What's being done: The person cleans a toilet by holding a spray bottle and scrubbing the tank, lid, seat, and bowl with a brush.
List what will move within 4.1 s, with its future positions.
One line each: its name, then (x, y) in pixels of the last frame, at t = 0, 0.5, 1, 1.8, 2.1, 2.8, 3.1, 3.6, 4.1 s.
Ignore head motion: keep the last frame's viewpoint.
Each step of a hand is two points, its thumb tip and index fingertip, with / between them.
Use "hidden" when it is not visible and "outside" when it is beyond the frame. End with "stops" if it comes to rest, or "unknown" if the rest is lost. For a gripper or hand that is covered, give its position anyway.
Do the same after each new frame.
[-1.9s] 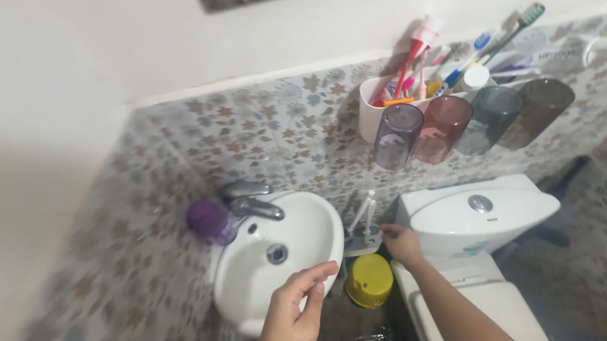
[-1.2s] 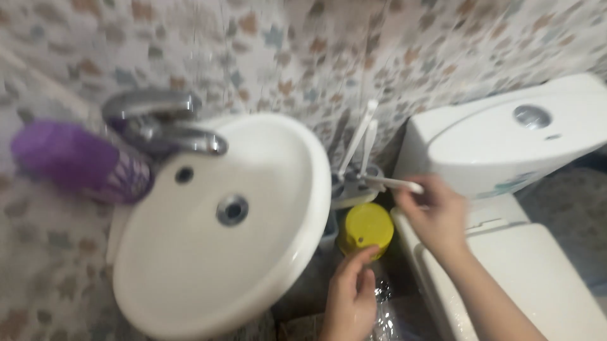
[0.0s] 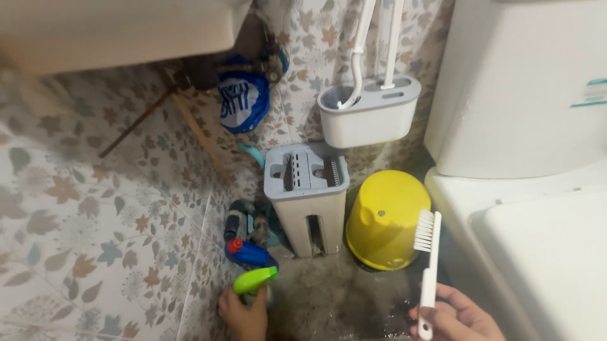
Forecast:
small white scrub brush: (430, 270) outside outside outside outside outside outside outside outside
cleaner spray bottle with green trigger head: (255, 287) (413, 170) (579, 12) outside outside (545, 24) (534, 33) (517, 42) (516, 51)
left hand: (260, 284)/(237, 286) (423, 179)/(434, 115) outside outside outside outside outside outside outside
right hand: (430, 306)/(426, 291) outside outside outside outside outside outside outside outside

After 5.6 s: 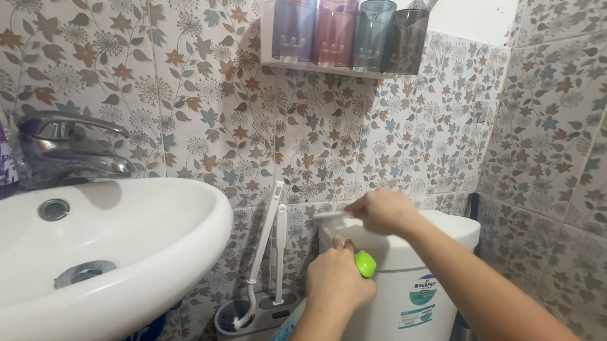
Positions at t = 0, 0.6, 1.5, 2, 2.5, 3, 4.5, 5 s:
small white scrub brush: (334, 216) (424, 223) (453, 208) (436, 258) (440, 286) (437, 279) (325, 278) (332, 335)
cleaner spray bottle with green trigger head: (341, 289) (343, 296) (348, 286) (349, 287) (349, 293) (354, 292) outside outside
left hand: (358, 281)/(345, 250) (354, 271)/(344, 258) (355, 279)/(346, 241) (360, 269)/(351, 251) (365, 267)/(353, 268) (368, 259)/(358, 261) outside outside
right hand: (359, 214)/(351, 212) (443, 233)/(435, 226) (464, 206)/(473, 208) (447, 287)/(448, 282) (439, 309)/(439, 303) (432, 299)/(430, 302) (337, 295)/(337, 285) outside

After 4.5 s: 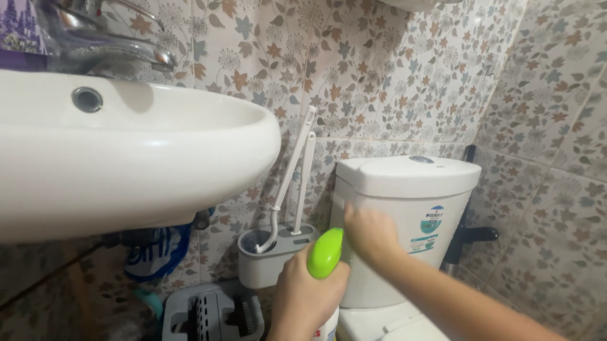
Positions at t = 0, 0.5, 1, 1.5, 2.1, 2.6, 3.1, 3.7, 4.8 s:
small white scrub brush: (342, 206) (345, 257) (366, 277) (352, 264) (358, 296) (426, 241) (502, 294) (438, 231) (437, 272)
cleaner spray bottle with green trigger head: (325, 289) (314, 319) (320, 314) (325, 325) (326, 338) (360, 320) (438, 303) (347, 289) (339, 286)
left hand: (341, 262)/(331, 255) (332, 274)/(324, 270) (339, 270)/(328, 253) (346, 279)/(335, 276) (348, 280)/(336, 266) (378, 273)/(367, 255) (450, 305)/(439, 283) (367, 283)/(353, 261) (351, 288)/(346, 267)
right hand: (354, 220)/(354, 212) (362, 267)/(361, 267) (398, 290)/(376, 271) (387, 293)/(366, 271) (391, 306)/(365, 282) (445, 270)/(442, 254) (496, 304)/(496, 299) (416, 239)/(413, 239) (419, 275)/(417, 276)

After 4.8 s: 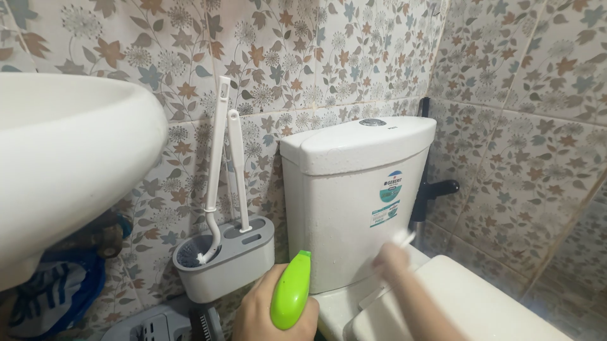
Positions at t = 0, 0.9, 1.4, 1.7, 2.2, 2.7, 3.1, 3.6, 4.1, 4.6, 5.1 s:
small white scrub brush: (402, 241) (392, 190) (374, 204) (338, 247) (335, 258) (312, 253) (317, 266) (330, 271) (376, 250) (382, 248) (353, 288)
cleaner spray bottle with green trigger head: (291, 298) (287, 304) (281, 312) (282, 313) (286, 323) (277, 328) (275, 333) outside (311, 309) (316, 306) (315, 314)
left hand: (304, 299)/(298, 272) (304, 300)/(296, 275) (298, 307)/(289, 280) (297, 309)/(296, 281) (299, 301)/(292, 282) (291, 294)/(282, 286) (289, 296)/(280, 285) (290, 295)/(282, 282) (323, 296)/(314, 281) (328, 298)/(323, 283) (326, 304)/(324, 297)
right hand: (386, 248)/(384, 249) (372, 214)/(374, 208) (364, 232)/(369, 230) (366, 251)/(358, 242) (368, 257)/(356, 253) (348, 272)/(340, 264) (342, 270)/(338, 267) (353, 258)/(354, 249) (403, 241)/(397, 237) (406, 241)/(399, 239) (383, 282)/(371, 277)

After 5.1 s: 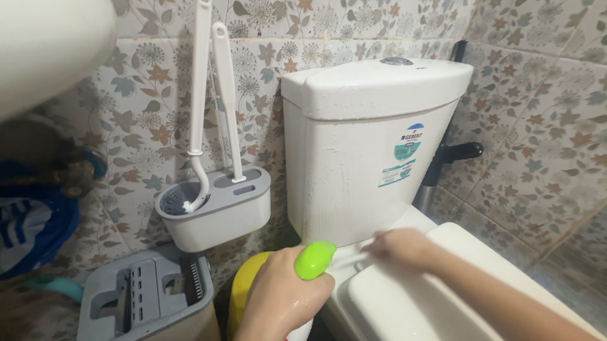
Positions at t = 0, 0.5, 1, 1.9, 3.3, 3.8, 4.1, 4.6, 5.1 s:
small white scrub brush: (353, 255) (433, 213) (435, 239) (420, 215) (365, 248) (372, 249) (376, 250) (423, 239) (405, 261)
cleaner spray bottle with green trigger head: (309, 284) (307, 299) (343, 279) (323, 270) (289, 307) (296, 312) (288, 304) (300, 290) (353, 294)
left hand: (323, 275)/(321, 266) (315, 288)/(316, 280) (349, 277)/(356, 262) (334, 262)/(332, 243) (311, 269)/(311, 243) (321, 268)/(323, 246) (312, 261)/(310, 241) (320, 262)/(319, 238) (369, 290)/(366, 269)
right hand: (386, 251)/(373, 245) (458, 226)/(457, 220) (471, 259)/(462, 242) (430, 228)/(432, 228) (394, 244)/(383, 237) (378, 242)/(362, 238) (396, 248)/(380, 240) (449, 262)/(438, 243) (450, 276)/(443, 264)

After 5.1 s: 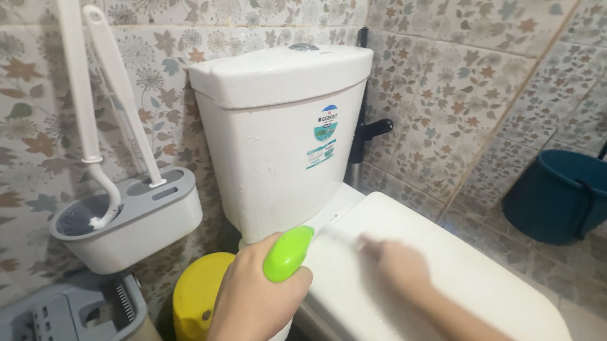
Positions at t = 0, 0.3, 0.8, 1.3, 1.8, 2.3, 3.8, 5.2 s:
small white scrub brush: (341, 238) (390, 209) (574, 255) outside outside outside outside hidden
cleaner spray bottle with green trigger head: (286, 277) (314, 296) (416, 340) outside outside outside outside outside
left hand: (299, 269)/(297, 251) (328, 299)/(322, 284) outside/(415, 336) outside outside/(340, 303) outside outside/(319, 318) (226, 327)/(229, 301)
right hand: (378, 243)/(373, 233) (398, 226)/(397, 223) (594, 297)/(590, 295) outside outside outside outside (295, 297)/(293, 296)

